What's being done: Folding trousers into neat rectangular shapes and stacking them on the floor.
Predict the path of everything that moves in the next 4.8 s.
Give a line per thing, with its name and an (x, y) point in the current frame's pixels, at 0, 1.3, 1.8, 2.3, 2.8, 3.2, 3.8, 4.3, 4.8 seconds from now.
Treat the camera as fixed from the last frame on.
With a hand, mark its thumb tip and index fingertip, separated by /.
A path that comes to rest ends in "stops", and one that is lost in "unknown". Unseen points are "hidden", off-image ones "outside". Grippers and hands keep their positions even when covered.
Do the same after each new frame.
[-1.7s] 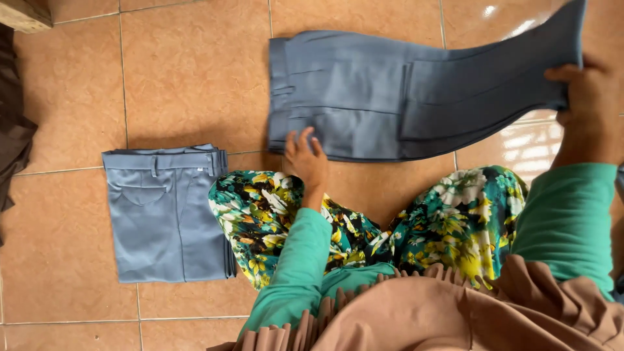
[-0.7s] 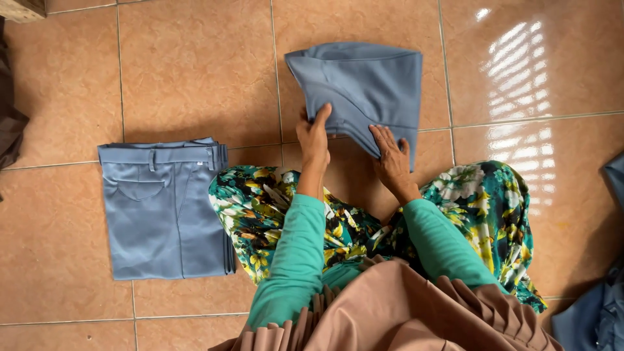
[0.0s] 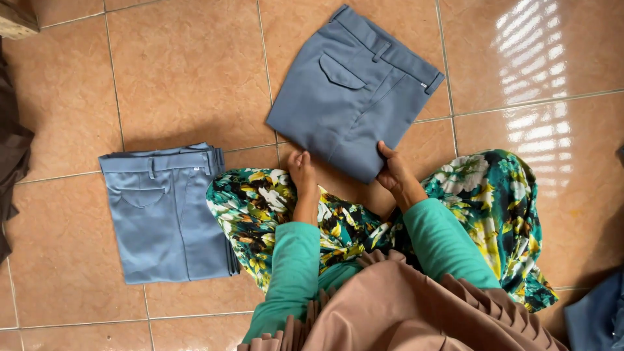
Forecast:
blue-grey trousers: (355, 96) (96, 224) (149, 230) (131, 232) (141, 239) stops
blue-grey trousers: hidden hidden hidden hidden hidden hidden outside (586, 225) (559, 213)
left hand: (308, 149)/(298, 149) (137, 282)/(131, 284) (184, 274)/(165, 289) (188, 182)/(180, 172) (227, 140)/(216, 135) (352, 119)/(343, 113) (540, 188)/(538, 179) (477, 122)/(458, 112) (489, 203)/(529, 174)
right hand: (382, 138)/(379, 146) (175, 136)/(174, 119) (203, 173)/(202, 152) (214, 162)/(212, 149) (250, 141)/(249, 119) (384, 129)/(394, 109) outside (480, 130)/(496, 103) (571, 186)/(580, 188)

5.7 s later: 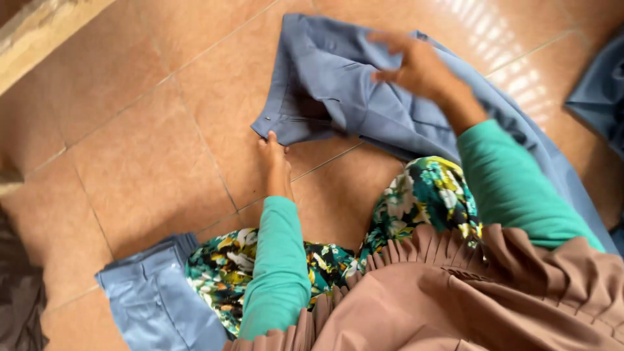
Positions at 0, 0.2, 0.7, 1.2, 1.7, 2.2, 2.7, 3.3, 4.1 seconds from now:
blue-grey trousers: (429, 107) (440, 100) (413, 94) (358, 108) (357, 101) (311, 119) (298, 123) (232, 113) (272, 124)
left hand: (269, 132)/(273, 133) (280, 130)/(284, 130) (312, 86)/(320, 100) (186, 121)/(205, 105) (222, 127)/(226, 141) (177, 183)/(188, 198) (247, 146)/(261, 140) (126, 161)/(139, 142) (220, 167)/(222, 177)
right hand: (380, 78)/(373, 39) (359, 124)/(350, 81) (412, 38)/(412, 18) (244, 109)/(215, 70) (363, 171)/(352, 136) (327, 158)/(309, 147) (339, 158)/(329, 144) (383, 57)/(371, 58) (395, 73)/(403, 67)

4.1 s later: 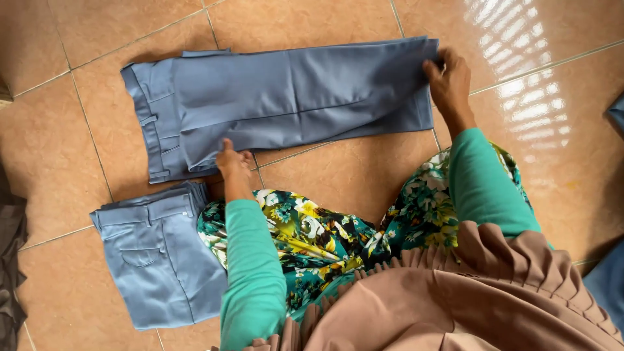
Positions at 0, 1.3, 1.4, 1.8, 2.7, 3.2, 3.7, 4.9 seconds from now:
blue-grey trousers: (288, 100) (282, 108) (285, 102) (296, 108) (320, 110) (317, 106) (354, 107) (315, 129)
left hand: (222, 138)/(222, 149) (228, 149)/(230, 160) (243, 156)/(245, 168) (308, 132)/(299, 117) (309, 116)/(334, 111) (320, 145)/(311, 120) (382, 155)/(376, 135) (286, 175)/(265, 175)
right hand: (424, 63)/(433, 59) (410, 109)/(437, 100) (409, 111)/(433, 105) (451, 69)/(455, 63) (376, 105)/(375, 68) (448, 118)/(457, 99) (434, 77)/(432, 50) (339, 192)/(342, 147)

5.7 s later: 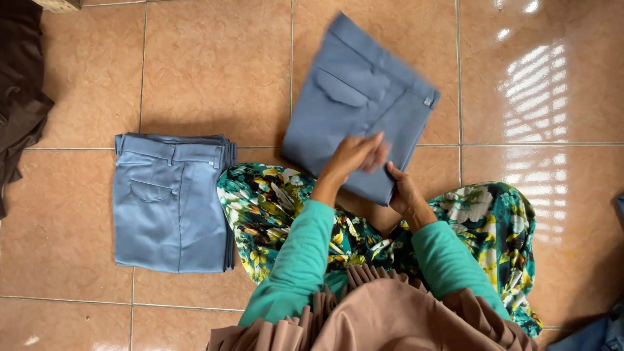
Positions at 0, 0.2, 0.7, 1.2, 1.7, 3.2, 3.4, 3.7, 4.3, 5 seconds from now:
blue-grey trousers: (361, 112) (368, 120) (328, 138) (114, 210) (165, 208) (152, 196) stops
blue-grey trousers: hidden hidden hidden hidden hidden outside outside outside (609, 243) (553, 212)
left hand: (380, 137)/(379, 154) (359, 173)/(352, 198) (310, 158)/(300, 152) (137, 271)/(132, 263) (191, 257)/(151, 274) (420, 131)/(414, 110) (494, 163)/(497, 141) (552, 231)/(552, 210) (426, 85)/(421, 73) (489, 106)/(481, 63)
right hand: (388, 160)/(388, 167) (391, 161)/(390, 168) (403, 113)/(402, 116) (173, 134)/(175, 121) (215, 165)/(222, 132) (458, 140)/(486, 120) (551, 182)/(593, 167) outside (481, 175)/(476, 154) (519, 119)/(541, 114)

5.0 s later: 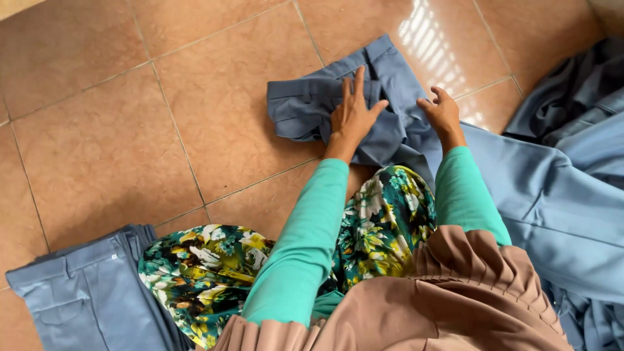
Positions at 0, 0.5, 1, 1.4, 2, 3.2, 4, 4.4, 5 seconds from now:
blue-grey trousers: (478, 171) (468, 163) (382, 148) (364, 146) (318, 140) (260, 147) (255, 140) (263, 140) (269, 145)
left hand: (383, 102)/(360, 68) (293, 84)/(289, 74) (211, 176)/(212, 178) (223, 168)/(205, 177) (253, 169)/(261, 186) (206, 193)/(197, 207) (187, 166)/(201, 168) (233, 176)/(234, 193) (235, 189)/(226, 190)
right hand: (418, 101)/(434, 90) (408, 73)/(412, 63) (289, 190)/(273, 174) (300, 187)/(283, 173) (297, 181)/(288, 175) (313, 187)/(295, 168) (377, 157)/(363, 147) (407, 146)/(401, 143) (418, 155)/(411, 149)

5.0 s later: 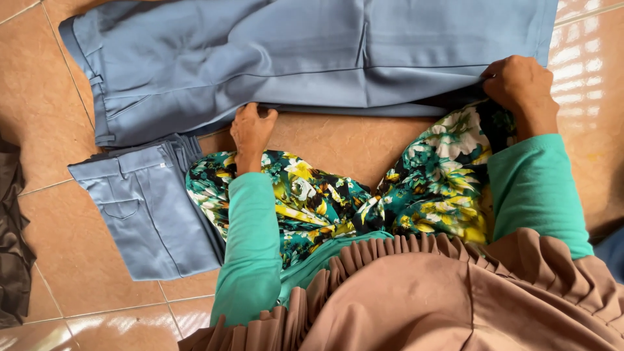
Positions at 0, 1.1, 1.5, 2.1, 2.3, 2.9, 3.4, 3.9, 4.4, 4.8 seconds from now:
blue-grey trousers: (312, 60) (311, 69) (312, 65) (291, 79) (287, 79) (306, 70) (298, 64) (318, 68) (267, 69) (263, 74)
left hand: (270, 112)/(260, 113) (273, 128)/(275, 142) (276, 123)/(276, 140) (290, 129)/(286, 143) (294, 130)/(292, 144) (359, 119)/(356, 106) (358, 114)/(354, 108) (394, 132)/(394, 98) (288, 87)/(309, 77) (276, 96)/(262, 90)
right hand: (496, 86)/(489, 78) (502, 85)/(544, 55) (501, 84)/(525, 78) (479, 76)/(487, 63) (480, 75)/(485, 73) (543, 17)/(549, 12) (520, 60)/(539, 36) (593, 3)/outside (329, 48)/(329, 15) (388, 75)/(402, 52)

